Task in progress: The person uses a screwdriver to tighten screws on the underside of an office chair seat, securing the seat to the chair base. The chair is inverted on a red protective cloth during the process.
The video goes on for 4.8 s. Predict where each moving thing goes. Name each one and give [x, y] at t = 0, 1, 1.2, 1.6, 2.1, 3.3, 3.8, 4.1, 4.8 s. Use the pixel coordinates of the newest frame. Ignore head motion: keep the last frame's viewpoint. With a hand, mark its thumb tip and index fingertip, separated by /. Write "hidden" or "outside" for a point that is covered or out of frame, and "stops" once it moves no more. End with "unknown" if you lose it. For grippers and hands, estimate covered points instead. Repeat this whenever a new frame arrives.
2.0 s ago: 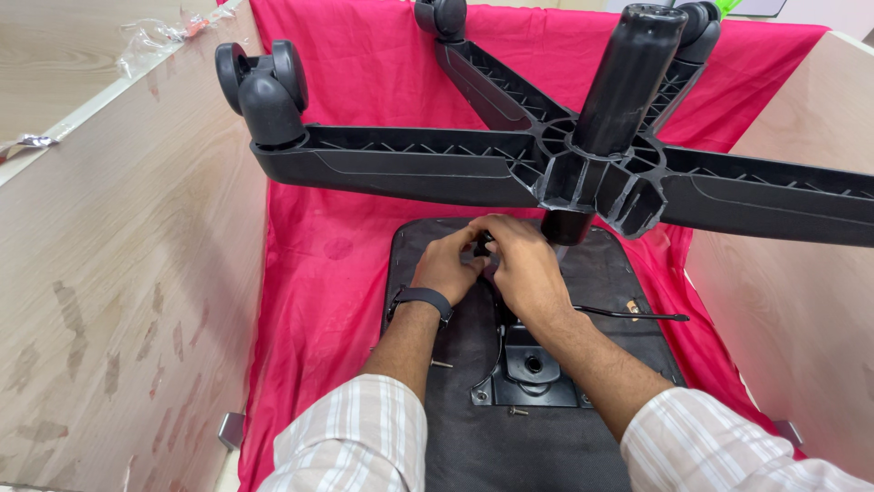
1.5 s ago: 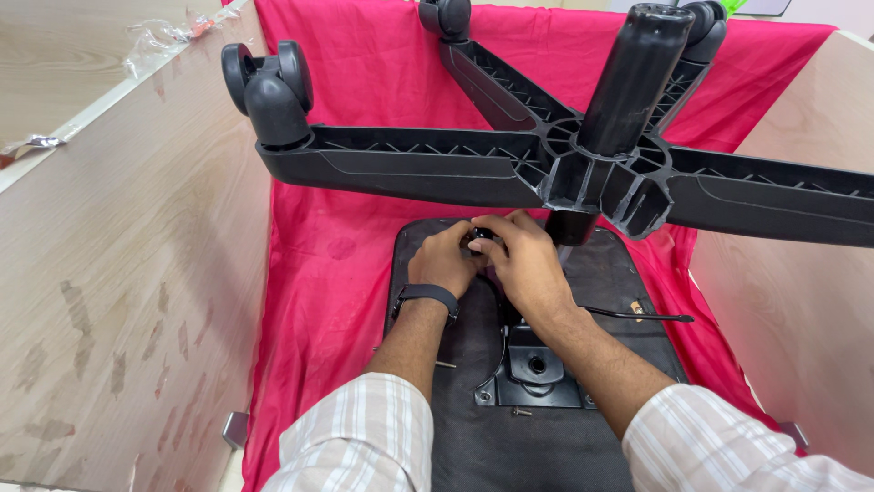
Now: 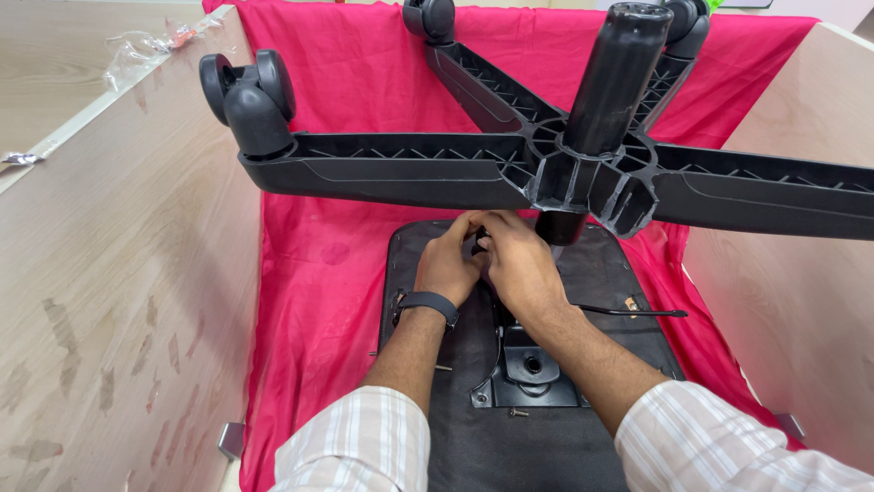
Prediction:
left hand: [483, 255]/[480, 217] [472, 252]/[475, 232] [482, 260]/[480, 235] [470, 242]/[476, 224] [474, 257]/[474, 230] [478, 242]/[471, 214] [478, 243]/[473, 220] [479, 241]/[474, 216] [477, 249]/[481, 222]
right hand: [486, 241]/[475, 223] [470, 241]/[470, 223] [476, 247]/[474, 233] [466, 247]/[474, 223] [475, 246]/[478, 219] [522, 281]/[508, 271] [521, 282]/[506, 274] [520, 282]/[505, 275] [479, 256]/[491, 222]

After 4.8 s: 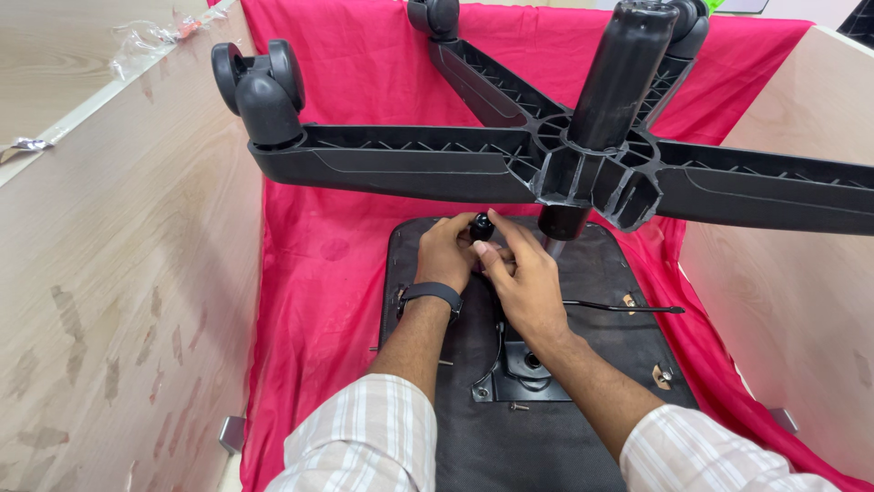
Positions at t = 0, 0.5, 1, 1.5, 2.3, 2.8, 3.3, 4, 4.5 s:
right hand: [480, 249]/[492, 215] [485, 235]/[484, 216] [478, 239]/[483, 220] [488, 235]/[474, 210] [477, 237]/[472, 209] [477, 232]/[481, 207] [483, 234]/[474, 213] [486, 245]/[472, 210] [492, 248]/[467, 217]

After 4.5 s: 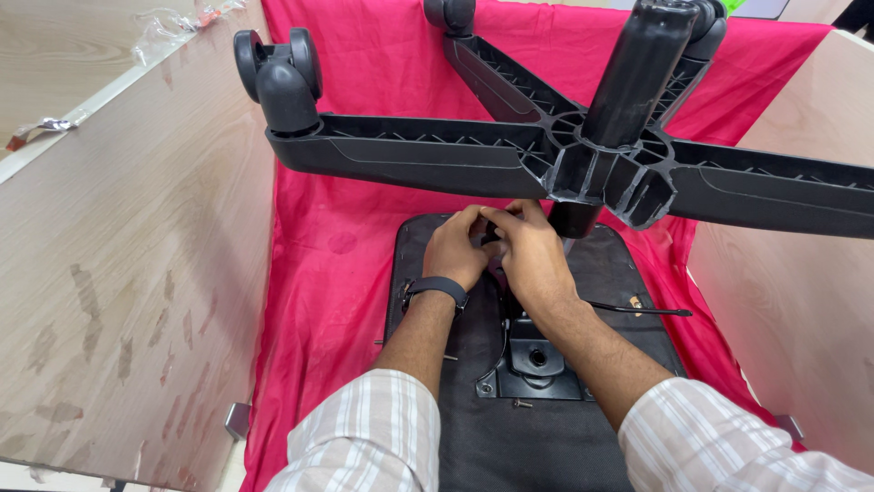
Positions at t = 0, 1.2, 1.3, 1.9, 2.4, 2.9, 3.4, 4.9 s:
right hand: [508, 241]/[484, 209] [499, 228]/[492, 214] [509, 235]/[487, 208] [504, 226]/[490, 207] [495, 233]/[494, 214] [491, 230]/[486, 214] [485, 227]/[479, 216] [510, 224]/[492, 194]

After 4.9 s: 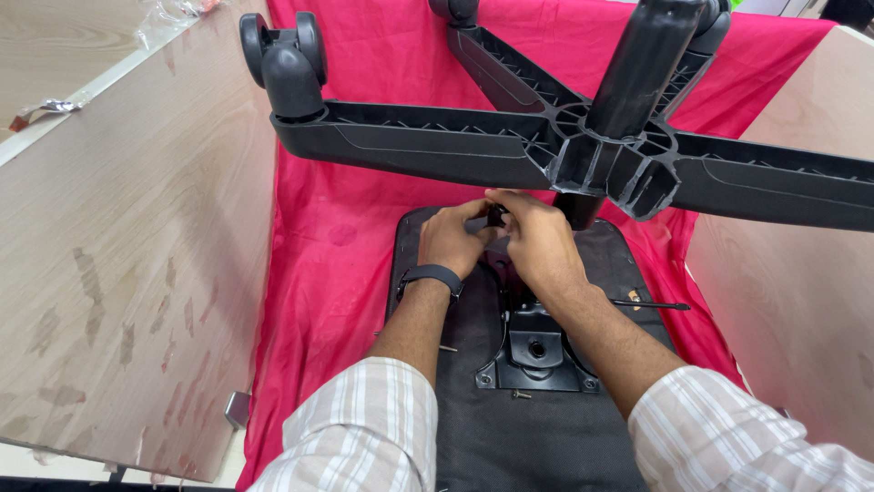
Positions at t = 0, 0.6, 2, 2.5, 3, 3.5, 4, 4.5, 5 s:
black-handled screwdriver: [493, 217] [487, 222] [490, 220] [490, 230] [490, 209] [481, 204] [484, 206] [483, 207] [495, 220]
left hand: [496, 232]/[486, 204] [497, 237]/[489, 211] [494, 237]/[488, 205] [504, 242]/[504, 216] [495, 228]/[491, 206] [491, 221]/[488, 210] stops
right hand: [508, 220]/[491, 190] [500, 221]/[483, 197] [495, 219]/[487, 204] [500, 230]/[493, 217] [522, 204]/[516, 189] [609, 237]/[593, 234] [608, 227]/[592, 222] [610, 234]/[605, 225] [483, 230]/[497, 205]

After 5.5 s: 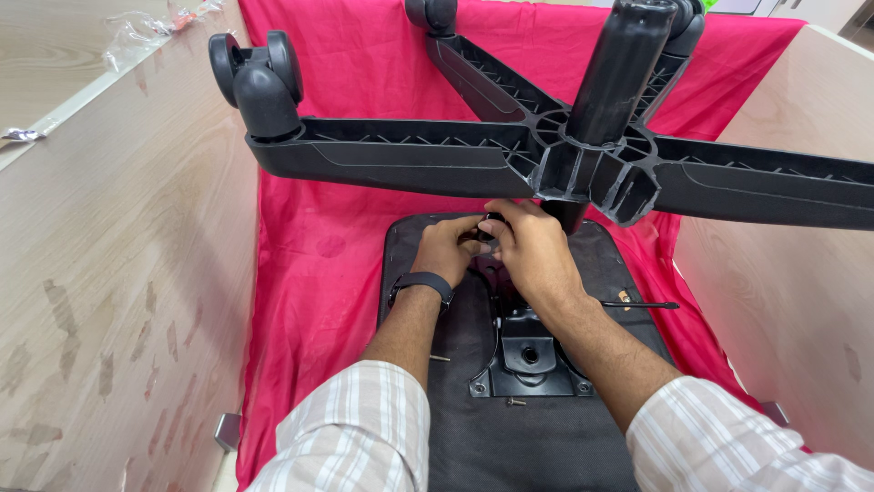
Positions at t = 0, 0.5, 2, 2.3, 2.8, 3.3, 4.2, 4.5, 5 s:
left hand: [481, 246]/[487, 219] [481, 244]/[487, 216] [488, 250]/[481, 228] [492, 241]/[490, 219] [491, 239]/[484, 212] [485, 239]/[482, 213] [484, 242]/[467, 237] [467, 229]/[470, 222] [482, 239]/[478, 219]
right hand: [485, 224]/[487, 207] [487, 221]/[490, 208] [480, 229]/[486, 219] [489, 230]/[480, 203] [492, 226]/[485, 206] [484, 224]/[476, 198] [479, 220]/[472, 204] [460, 225]/[464, 204] [477, 221]/[473, 202]

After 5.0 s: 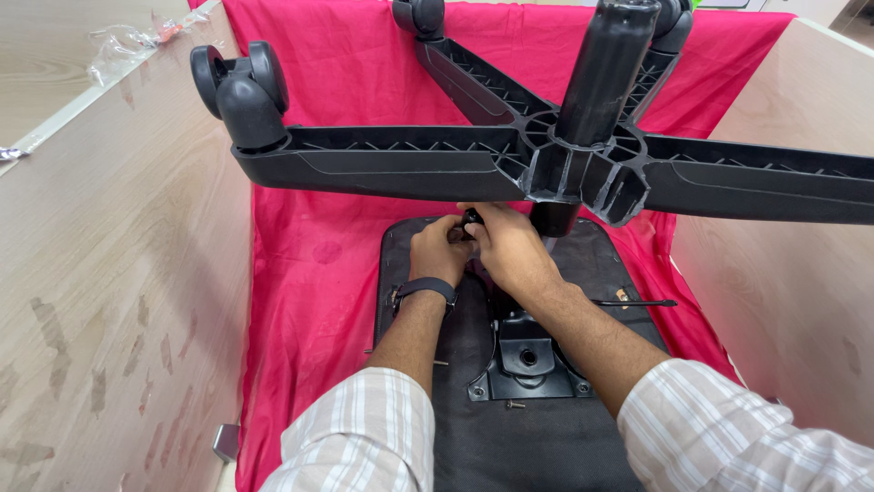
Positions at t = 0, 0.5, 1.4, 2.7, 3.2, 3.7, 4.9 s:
left hand: [473, 241]/[468, 221] [471, 242]/[468, 220] [478, 248]/[468, 226] [480, 259]/[476, 222] [473, 248]/[474, 227] [478, 239]/[484, 226] [474, 239]/[477, 224]
right hand: [466, 223]/[461, 204] [471, 221]/[461, 198] [469, 224]/[463, 203] [484, 245]/[469, 223] [479, 227]/[485, 210] [489, 220]/[482, 210] [483, 223]/[482, 203]

